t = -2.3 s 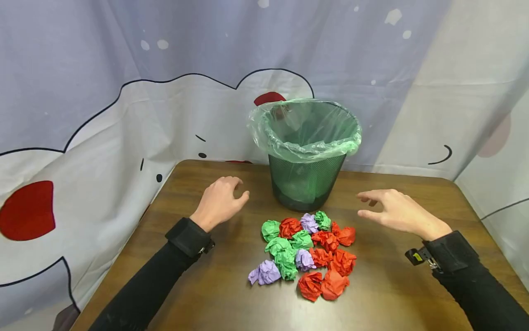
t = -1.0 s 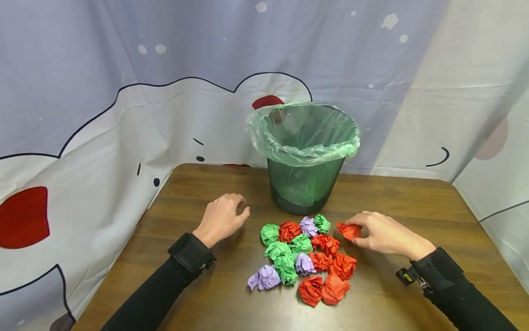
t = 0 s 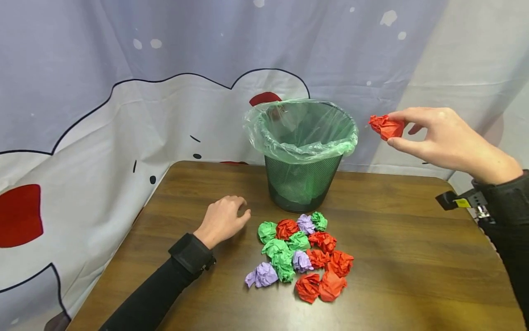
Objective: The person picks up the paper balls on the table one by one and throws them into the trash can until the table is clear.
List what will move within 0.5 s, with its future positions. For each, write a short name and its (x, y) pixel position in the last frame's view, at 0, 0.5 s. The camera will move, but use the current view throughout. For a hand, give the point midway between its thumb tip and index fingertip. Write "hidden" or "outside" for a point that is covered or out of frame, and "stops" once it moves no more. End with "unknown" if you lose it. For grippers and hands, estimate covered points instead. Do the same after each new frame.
red crumpled paper ball: (387, 127) (346, 104)
right hand: (381, 132) (342, 110)

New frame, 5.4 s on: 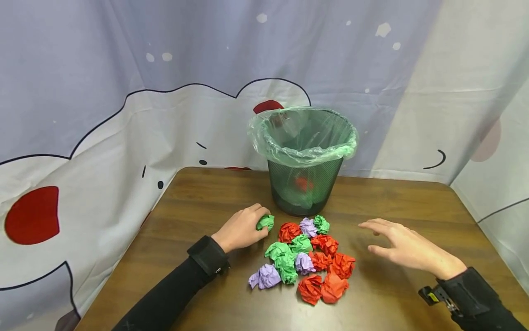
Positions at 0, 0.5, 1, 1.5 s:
green crumpled paper ball: (265, 222) (258, 193) (257, 156) (271, 120)
left hand: (265, 221) (258, 192) (257, 155) (271, 119)

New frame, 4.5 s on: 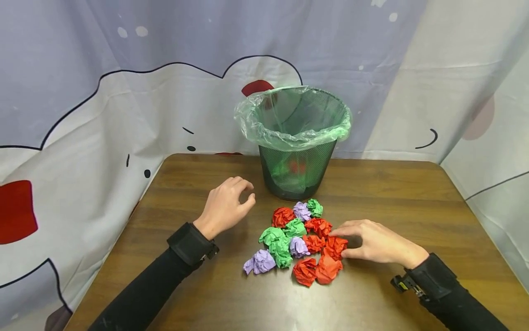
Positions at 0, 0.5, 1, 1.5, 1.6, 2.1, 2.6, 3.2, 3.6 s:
red crumpled paper ball: (336, 246) (337, 247) (339, 245) (348, 234) (350, 231) (358, 206) (371, 166) (375, 114) (358, 95)
left hand: (250, 193) (254, 199) (254, 200) (253, 201) (253, 202) (252, 203) (252, 205) (255, 210) (253, 211)
right hand: (330, 243) (332, 243) (334, 240) (344, 231) (345, 228) (354, 203) (368, 165) (374, 114) (355, 94)

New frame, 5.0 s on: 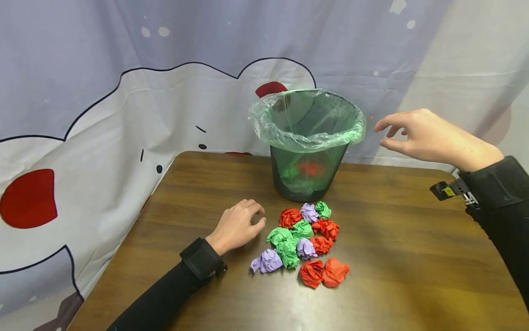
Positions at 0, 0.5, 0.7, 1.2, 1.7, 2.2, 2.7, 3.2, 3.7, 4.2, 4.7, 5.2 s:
purple crumpled paper ball: (269, 261) (269, 261) (269, 261) (269, 261) (269, 261) (270, 259) (269, 249) (266, 225) (264, 186) (264, 147) (270, 118) (282, 98)
left hand: (261, 216) (261, 218) (260, 219) (260, 223) (270, 245) (271, 257) (271, 247) (268, 223) (263, 184) (265, 145) (270, 117) (280, 98)
right hand: (372, 139) (373, 167) (370, 174) (365, 190) (363, 201) (361, 207) (361, 211) (362, 215) (359, 218) (360, 221) (362, 222) (363, 224)

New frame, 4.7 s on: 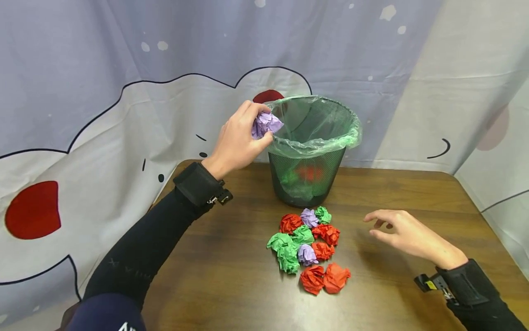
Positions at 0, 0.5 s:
purple crumpled paper ball: (266, 125) (278, 105)
left hand: (266, 124) (275, 105)

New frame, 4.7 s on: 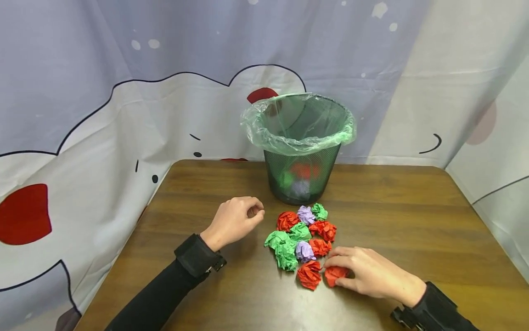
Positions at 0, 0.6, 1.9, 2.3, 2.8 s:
light red crumpled paper ball: (336, 274) (354, 242) (382, 142) (374, 115) (350, 98)
right hand: (324, 272) (343, 240) (368, 146) (361, 117) (338, 99)

